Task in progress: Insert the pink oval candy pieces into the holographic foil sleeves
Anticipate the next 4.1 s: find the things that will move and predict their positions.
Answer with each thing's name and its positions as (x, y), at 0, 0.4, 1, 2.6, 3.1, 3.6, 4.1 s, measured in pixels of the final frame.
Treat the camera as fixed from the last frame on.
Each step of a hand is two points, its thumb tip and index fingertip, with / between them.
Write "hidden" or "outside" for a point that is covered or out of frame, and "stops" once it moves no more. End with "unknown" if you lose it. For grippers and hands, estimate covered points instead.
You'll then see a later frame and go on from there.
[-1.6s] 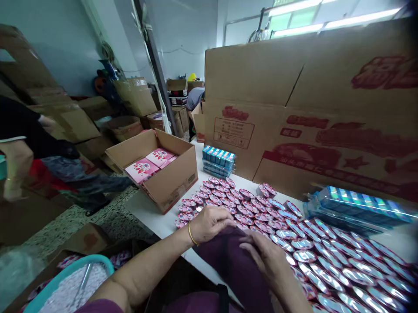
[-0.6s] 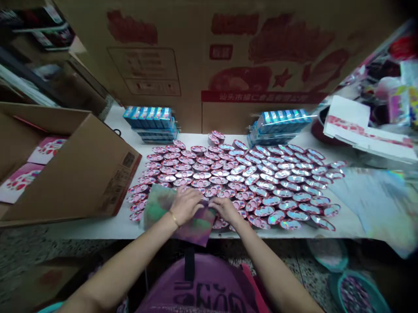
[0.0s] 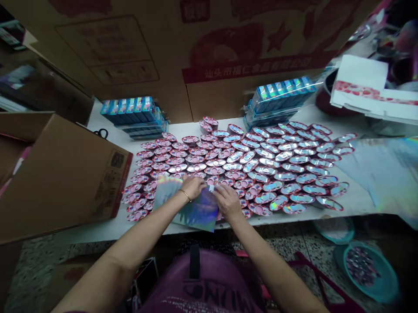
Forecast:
holographic sticker strip: (211, 190) (231, 188) (245, 182) hidden hidden hidden hidden
left hand: (206, 185)/(205, 189) (215, 178)/(218, 178) (239, 187)/(237, 180) unknown
right hand: (215, 197)/(210, 193) (238, 189)/(238, 188) (257, 181)/(255, 183) unknown

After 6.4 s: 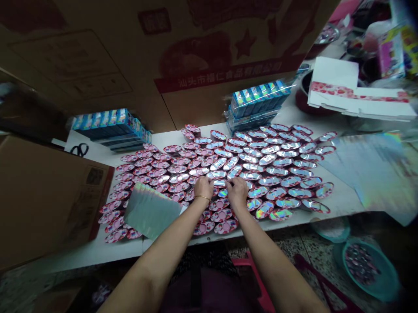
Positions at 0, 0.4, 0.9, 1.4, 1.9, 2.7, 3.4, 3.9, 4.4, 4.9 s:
holographic sticker sheet: (153, 211) (153, 211) (159, 224) (157, 219) (152, 218) (152, 218) (156, 220) (152, 226) (151, 221) (159, 226)
holographic sticker strip: (219, 183) (217, 184) (211, 186) (211, 186) hidden hidden hidden hidden hidden hidden
holographic sticker strip: hidden hidden hidden (180, 214) (230, 218) (245, 217) stops
left hand: (212, 181)/(213, 183) (192, 183)/(193, 178) (171, 200)/(168, 201) (166, 194)/(167, 191) (224, 220)/(223, 215) (239, 215)/(240, 207) (165, 203)/(165, 191) (161, 199)/(158, 203) unknown
right hand: (228, 182)/(228, 184) (222, 185)/(220, 184) (180, 207)/(179, 200) (185, 215)/(183, 213) (241, 224)/(240, 221) (260, 221)/(257, 220) (240, 221)/(245, 216) (166, 205)/(162, 198) (175, 210)/(173, 204) (173, 205)/(172, 205)

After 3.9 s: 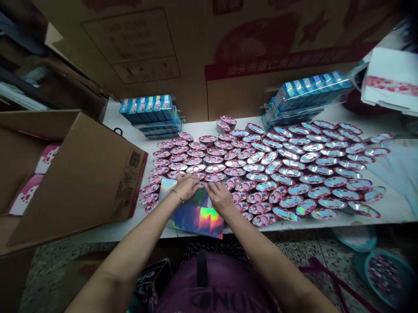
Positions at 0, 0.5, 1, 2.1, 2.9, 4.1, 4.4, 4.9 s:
holographic sticker sheet: (191, 210) (195, 205) (198, 211) (186, 200) (186, 200) (191, 206) (187, 207) (178, 202)
holographic sticker strip: hidden hidden (213, 193) (273, 209) (281, 193) hidden hidden hidden
right hand: (209, 192)/(204, 185) (226, 196)/(222, 191) (218, 192)/(215, 192) (286, 209)/(284, 211) (289, 187)/(287, 189) (203, 188)/(198, 181) (197, 193)/(193, 189) (239, 197)/(238, 195)

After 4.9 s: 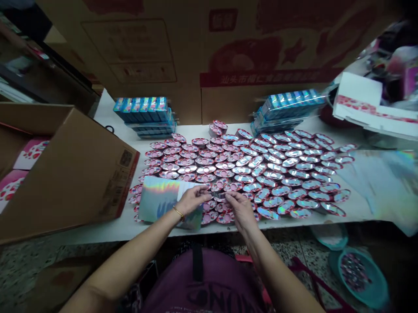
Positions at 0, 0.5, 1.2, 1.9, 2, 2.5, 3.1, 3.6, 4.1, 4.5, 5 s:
holographic sticker sheet: (167, 202) (167, 202) (167, 202) (177, 207) (178, 208) (171, 203) (175, 203) (175, 203) (177, 205) (174, 209) (180, 210)
holographic sticker strip: (217, 195) (248, 197) (250, 199) (240, 198) (240, 198) hidden hidden hidden hidden hidden hidden
holographic sticker strip: hidden hidden hidden hidden (177, 192) (206, 201) (248, 209) (249, 206) (246, 209) hidden hidden
left hand: (209, 195)/(209, 189) (238, 200)/(235, 195) (237, 196)/(234, 191) (174, 183)/(171, 186) (175, 184)/(171, 188) (196, 186)/(200, 184) (243, 209)/(239, 204) (242, 209)/(240, 202) (188, 189)/(184, 177) (168, 187)/(167, 192) (172, 186)/(174, 188)
right hand: (226, 196)/(226, 195) (256, 195)/(254, 195) (257, 194)/(254, 192) (177, 186)/(172, 182) (177, 188)/(173, 183) (219, 203)/(218, 204) (257, 207)/(256, 210) (258, 204)/(257, 206) (254, 202)/(255, 203) (171, 189)/(167, 184) (175, 196)/(172, 194)

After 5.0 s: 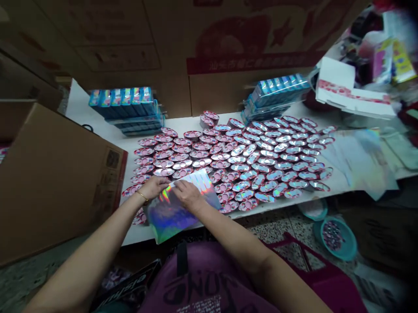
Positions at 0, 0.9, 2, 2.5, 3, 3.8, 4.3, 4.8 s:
holographic sticker sheet: (180, 207) (183, 197) (183, 197) (175, 196) (175, 201) (165, 199) stops
holographic sticker strip: (173, 190) (254, 207) (245, 207) hidden hidden hidden hidden hidden
holographic sticker strip: hidden hidden hidden hidden hidden (213, 192) (230, 178) (231, 177)
left hand: (169, 184)/(171, 185) (249, 207)/(244, 199) (241, 218)/(243, 206) (159, 183)/(143, 172) (146, 182)/(147, 183) (203, 189)/(203, 184) (224, 179)/(219, 173) (225, 178)/(222, 174)
right hand: (173, 193)/(169, 192) (265, 204)/(262, 204) (249, 206)/(240, 197) (253, 192)/(244, 189) (168, 180)/(161, 175) (223, 191)/(224, 195) (236, 174)/(237, 177) (238, 173)/(237, 175)

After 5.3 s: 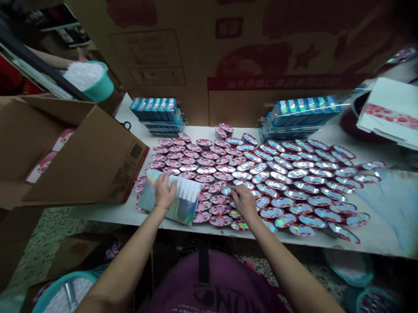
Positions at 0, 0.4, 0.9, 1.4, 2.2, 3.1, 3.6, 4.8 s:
holographic sticker strip: hidden hidden (167, 183) (207, 200) (222, 199) hidden hidden hidden
holographic sticker strip: hidden hidden hidden hidden hidden hidden (163, 181) (218, 209)
left hand: (177, 182)/(175, 173) (153, 178)/(152, 171) (156, 175)/(157, 176) (202, 194)/(207, 195) (215, 199)/(214, 193) (153, 175)/(153, 175) (153, 176)/(154, 177) (212, 209)/(211, 203)
right hand: (235, 191)/(230, 189) (165, 180)/(165, 173) (167, 182)/(166, 183) (217, 199)/(218, 199) (231, 200)/(230, 200) (163, 177)/(160, 172) (162, 179)/(162, 172) (226, 209)/(226, 211)

